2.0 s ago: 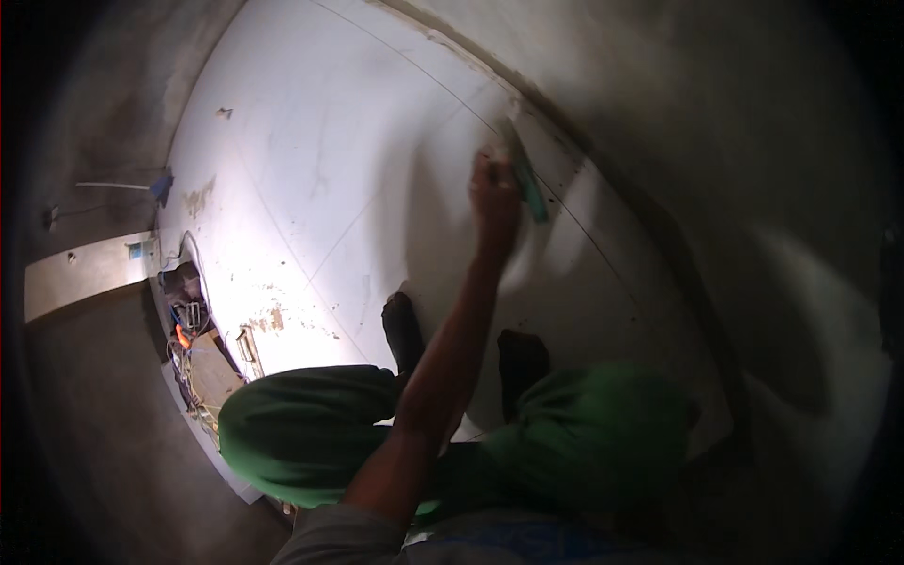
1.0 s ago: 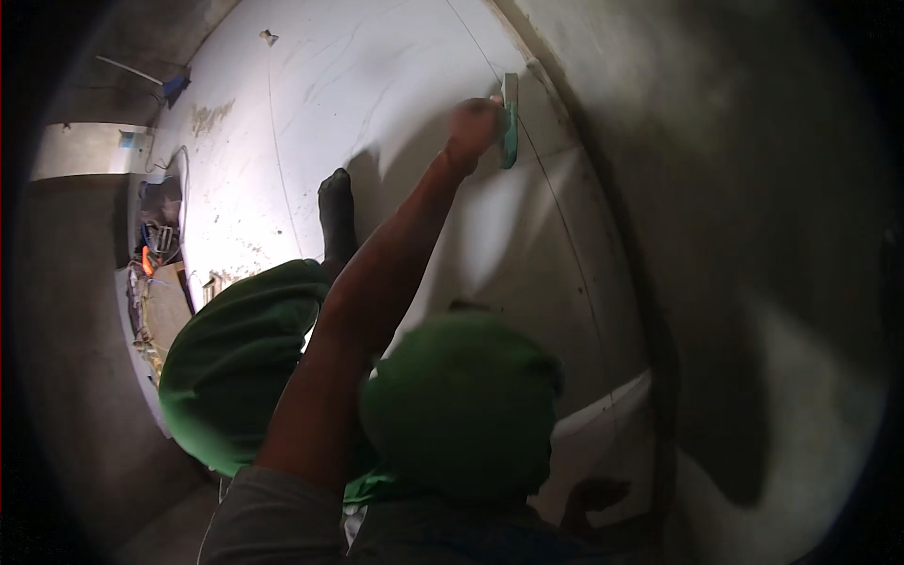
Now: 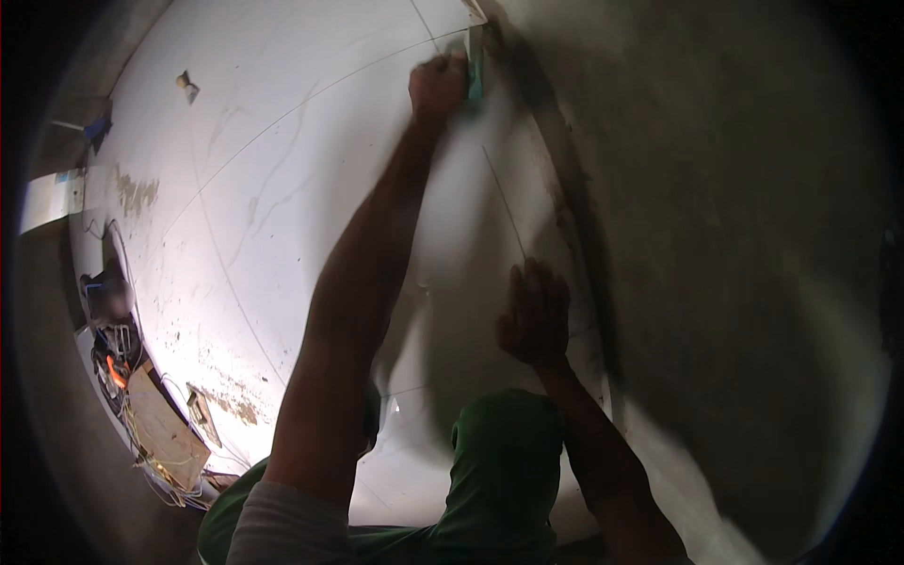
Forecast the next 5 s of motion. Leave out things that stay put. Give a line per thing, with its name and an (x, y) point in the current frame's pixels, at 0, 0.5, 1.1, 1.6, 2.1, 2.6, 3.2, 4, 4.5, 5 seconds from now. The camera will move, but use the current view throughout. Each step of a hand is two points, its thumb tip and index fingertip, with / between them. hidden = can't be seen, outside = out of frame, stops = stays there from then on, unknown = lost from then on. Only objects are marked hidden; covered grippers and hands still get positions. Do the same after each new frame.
teal plastering float: (473, 71) (551, 164) (556, 130) (529, 87) (560, 201) (585, 315) (580, 255) (598, 248) (473, 59) (537, 155)
left hand: (463, 54)/(462, 65) (534, 151)/(528, 149) (544, 123)/(538, 123) (509, 53)/(504, 45) (545, 175)/(552, 155) (574, 296)/(590, 269) (563, 241)/(555, 232) (583, 241)/(575, 221) (466, 31)/(470, 27) (525, 142)/(528, 127)
right hand: (510, 312)/(519, 271) (510, 312)/(521, 272) (511, 304)/(523, 261) (481, 352)/(488, 313) (480, 346)/(488, 303) (482, 351)/(489, 309) (480, 353)/(491, 309) (490, 354)/(494, 316) (485, 348)/(489, 313) (482, 348)/(489, 312)

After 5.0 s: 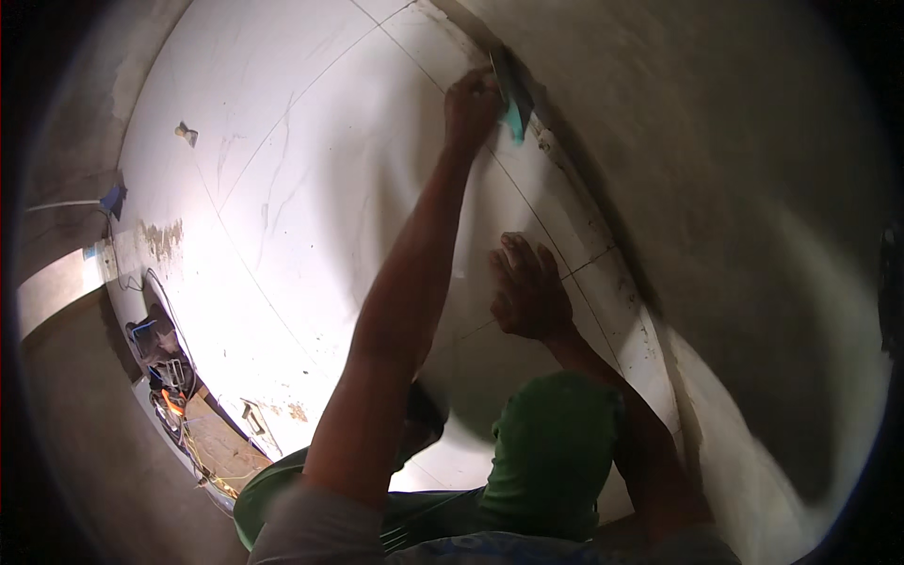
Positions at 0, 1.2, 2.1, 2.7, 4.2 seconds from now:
teal plastering float: (507, 96) (469, 50) (623, 286) (653, 316) (479, 89)
left hand: (490, 86)/(492, 73) (453, 71)/(451, 51) (613, 284)/(611, 255) (640, 315)/(633, 286) (462, 76)/(449, 80)
right hand: (500, 296)/(498, 256) (627, 422)/(646, 401) stops

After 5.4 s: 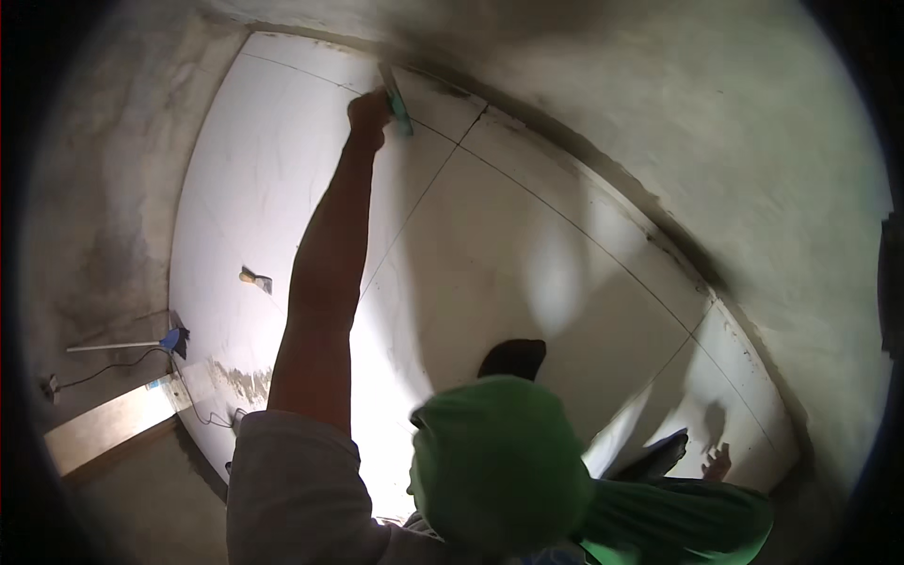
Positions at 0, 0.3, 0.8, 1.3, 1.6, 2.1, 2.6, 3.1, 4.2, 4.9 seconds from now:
teal plastering float: (394, 99) (368, 73) (453, 105) (439, 84) (583, 172) (613, 174) (546, 134) (584, 157) (627, 211) (571, 178)
left hand: (386, 112)/(385, 103) (360, 90)/(360, 83) (438, 95)/(444, 94) (425, 75)/(426, 73) (566, 160)/(558, 145) (598, 171)/(587, 153) (537, 130)/(521, 116) (566, 148)/(552, 124) (607, 205)/(604, 183) (557, 167)/(556, 152)
right hand: (719, 444)/(719, 438) (704, 467)/(690, 470) (711, 452)/(695, 454) (717, 461)/(703, 465) (719, 456)/(706, 459) (719, 459)/(703, 462) (718, 459)/(704, 463) (722, 454)/(707, 459) (722, 456)/(707, 457) (722, 463)/(704, 457)

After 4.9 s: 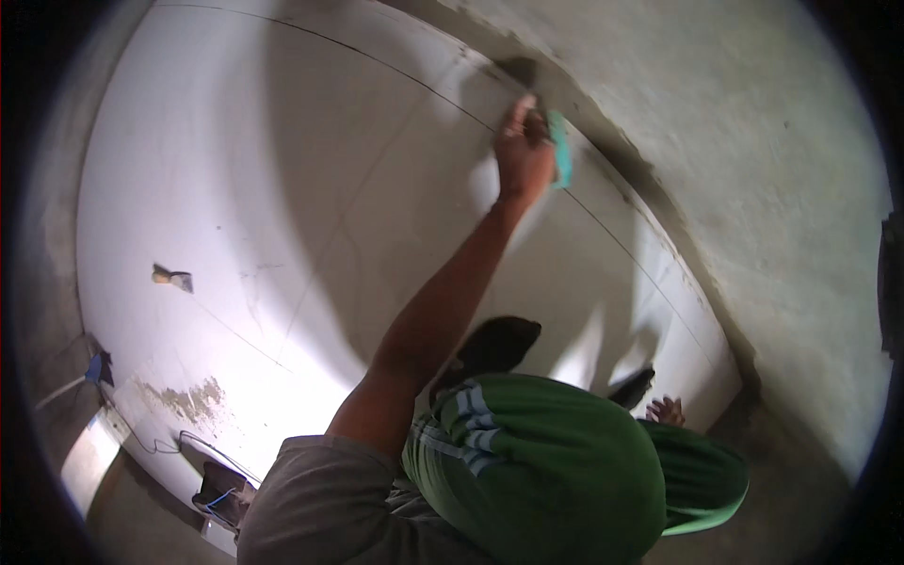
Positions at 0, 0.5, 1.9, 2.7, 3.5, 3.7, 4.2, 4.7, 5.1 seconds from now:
teal plastering float: (554, 136) (520, 101) (528, 88) (518, 75) (645, 209) (654, 290) (575, 218) (580, 200) (636, 201)
left hand: (541, 123)/(536, 106) (504, 90)/(503, 74) (516, 87)/(498, 65) (501, 67)/(492, 52) (638, 195)/(635, 172) (651, 278)/(654, 255) (575, 200)/(579, 190) (583, 187)/(592, 176) (635, 207)/(618, 175)
right hand: (680, 397)/(661, 393) (682, 382)/(665, 382) (678, 389)/(662, 393) (674, 393)/(658, 399) (666, 403)/(648, 405) (653, 416)/(638, 412) (631, 367)/(617, 355) (642, 406)/(654, 402) (640, 412)/(650, 410)

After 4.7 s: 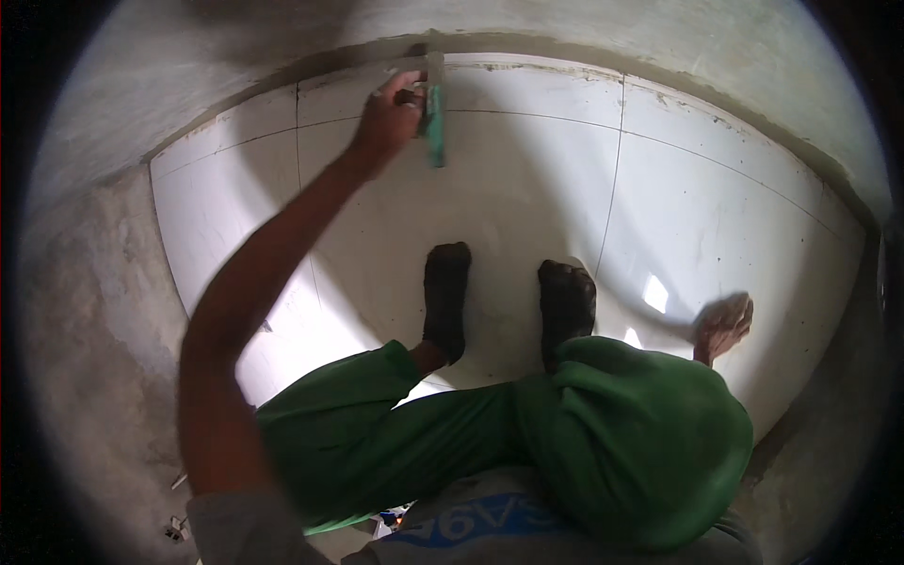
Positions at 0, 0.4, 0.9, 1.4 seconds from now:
teal plastering float: (434, 110) (513, 59) (462, 62) (546, 65)
left hand: (419, 100)/(428, 82) (506, 67)/(472, 54) (446, 66)/(425, 59) (540, 72)/(522, 63)

